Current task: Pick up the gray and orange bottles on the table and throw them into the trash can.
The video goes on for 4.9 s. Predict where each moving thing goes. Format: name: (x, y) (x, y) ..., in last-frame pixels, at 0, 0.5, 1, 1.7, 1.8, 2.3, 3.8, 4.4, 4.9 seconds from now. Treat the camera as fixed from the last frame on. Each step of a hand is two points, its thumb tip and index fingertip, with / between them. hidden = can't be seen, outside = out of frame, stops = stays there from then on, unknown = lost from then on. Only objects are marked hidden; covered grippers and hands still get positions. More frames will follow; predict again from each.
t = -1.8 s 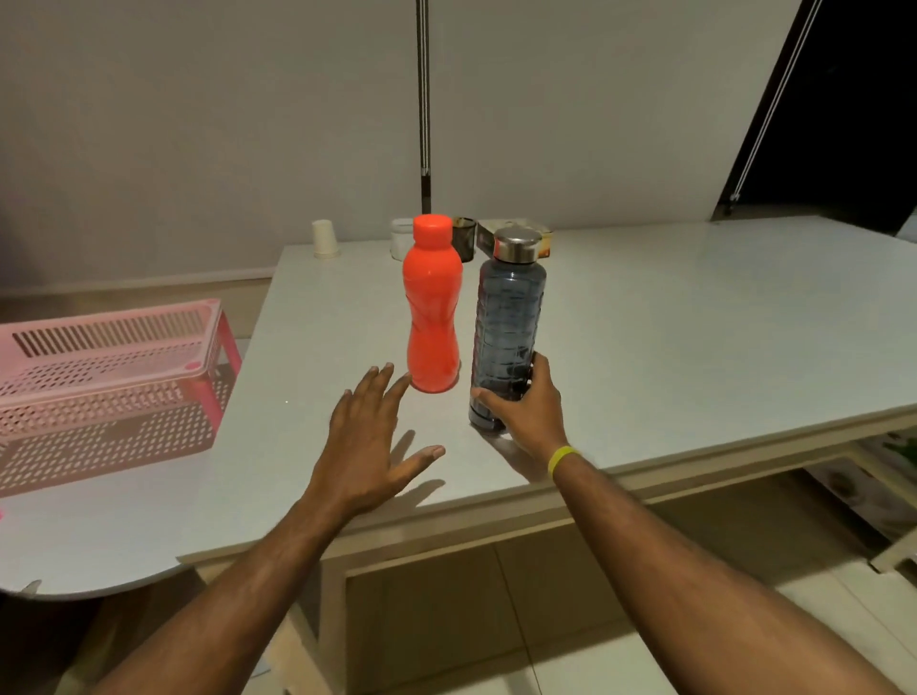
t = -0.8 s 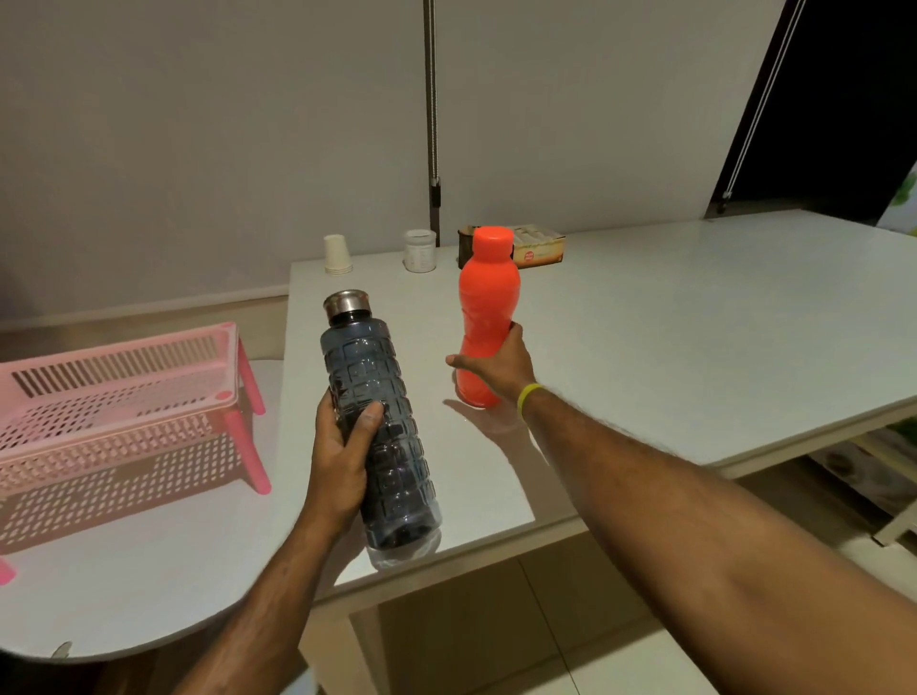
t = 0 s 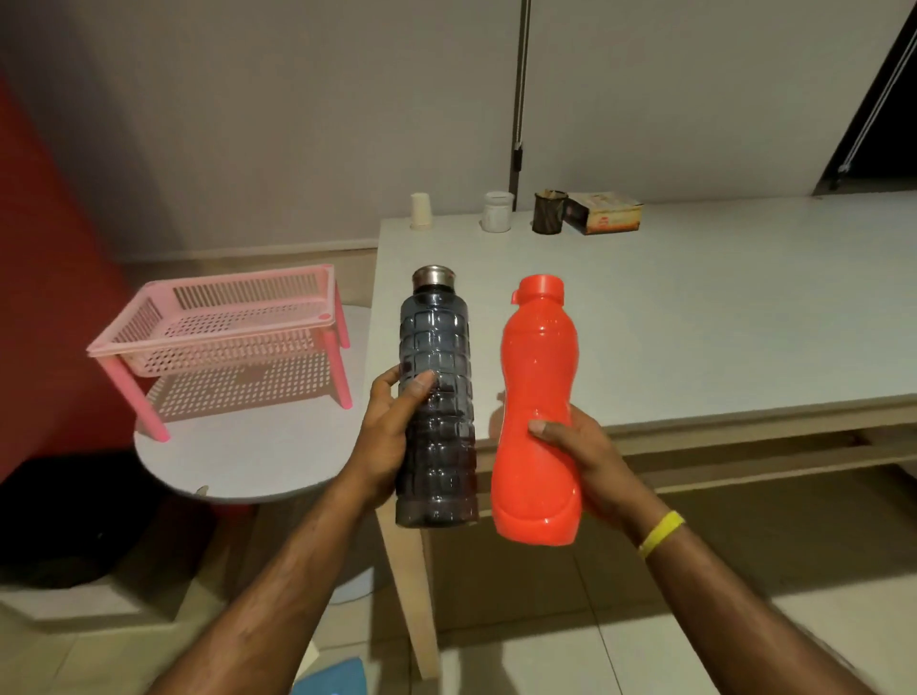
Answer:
gray bottle with steel cap: (436, 398) (414, 615) outside outside outside outside outside (16, 537) (16, 537)
orange plastic bottle: (537, 411) (531, 628) outside outside outside outside (104, 537) (121, 534) (121, 534)
left hand: (432, 379)/(421, 366) outside/(395, 686) outside outside outside outside outside outside outside
right hand: (530, 428)/(518, 410) outside outside outside outside outside outside outside outside

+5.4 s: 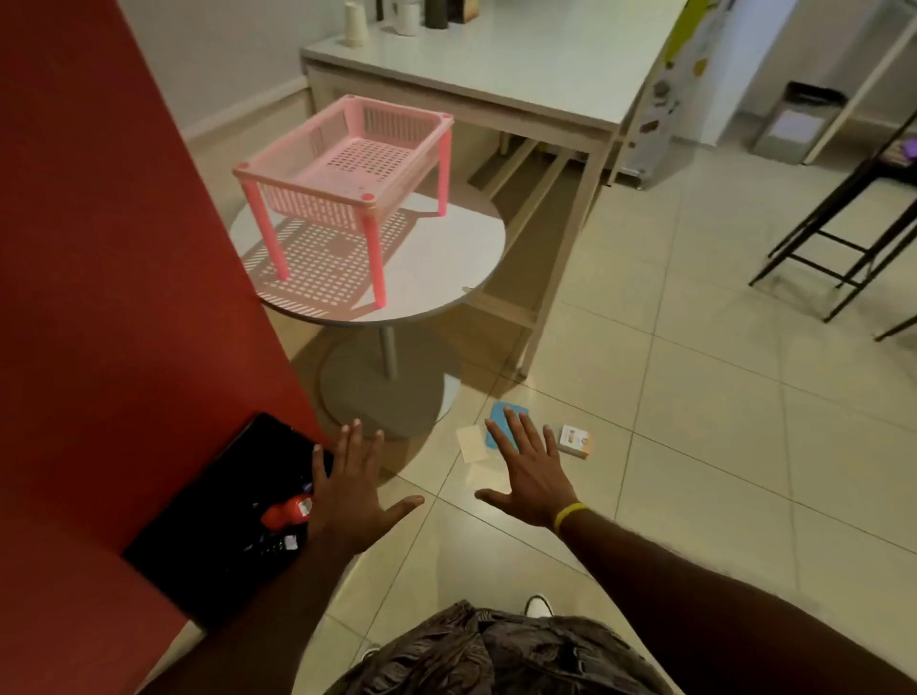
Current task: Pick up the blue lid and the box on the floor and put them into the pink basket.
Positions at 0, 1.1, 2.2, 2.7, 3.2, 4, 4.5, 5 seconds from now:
small white and orange box: (575, 441) (575, 441) (575, 441) (575, 441) (575, 441) (520, 466) (498, 482) (500, 475)
left hand: (420, 495)/(375, 439) (641, 456)/(592, 403) (594, 367)/(543, 354) (561, 414)/(527, 404) (542, 456)/(513, 446) (523, 449)/(518, 455) (496, 472)/(489, 479) (499, 466)/(493, 473)
right hand: (476, 490)/(491, 418) (718, 480)/(731, 419) (639, 391)/(627, 353) (580, 424)/(577, 396) (567, 454)/(562, 429) (533, 466)/(511, 438) (517, 444)/(523, 445) (534, 436)/(534, 437)

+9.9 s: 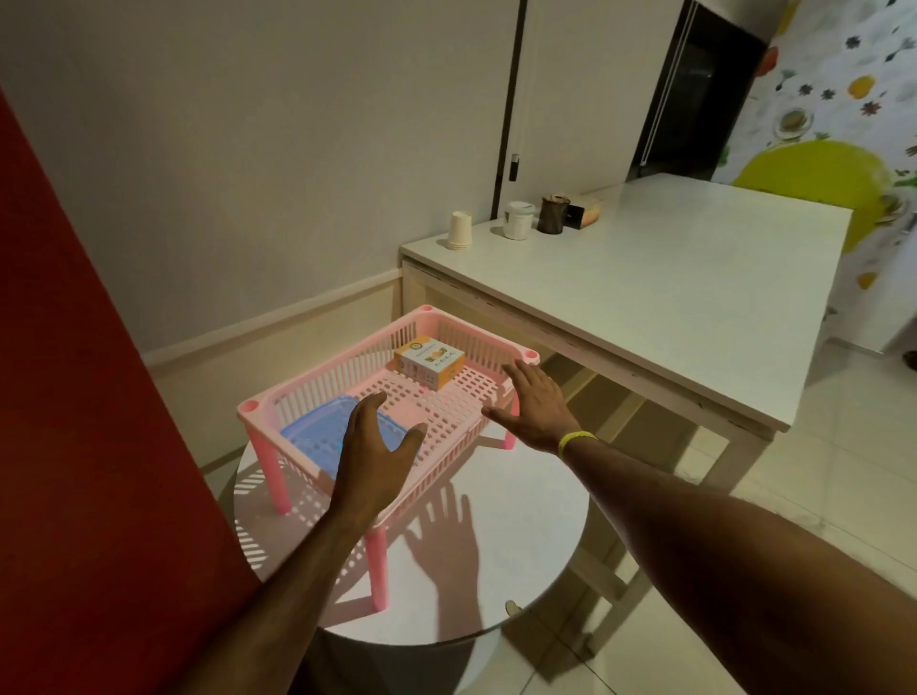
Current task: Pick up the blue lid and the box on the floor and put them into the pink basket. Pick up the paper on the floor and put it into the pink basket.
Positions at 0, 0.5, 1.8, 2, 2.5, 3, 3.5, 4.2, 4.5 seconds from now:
left hand: (422, 427)/(387, 393) (496, 510)/(459, 444) outside outside outside outside outside outside outside
right hand: (484, 410)/(506, 363) (539, 473)/(552, 407) outside outside outside outside outside outside outside

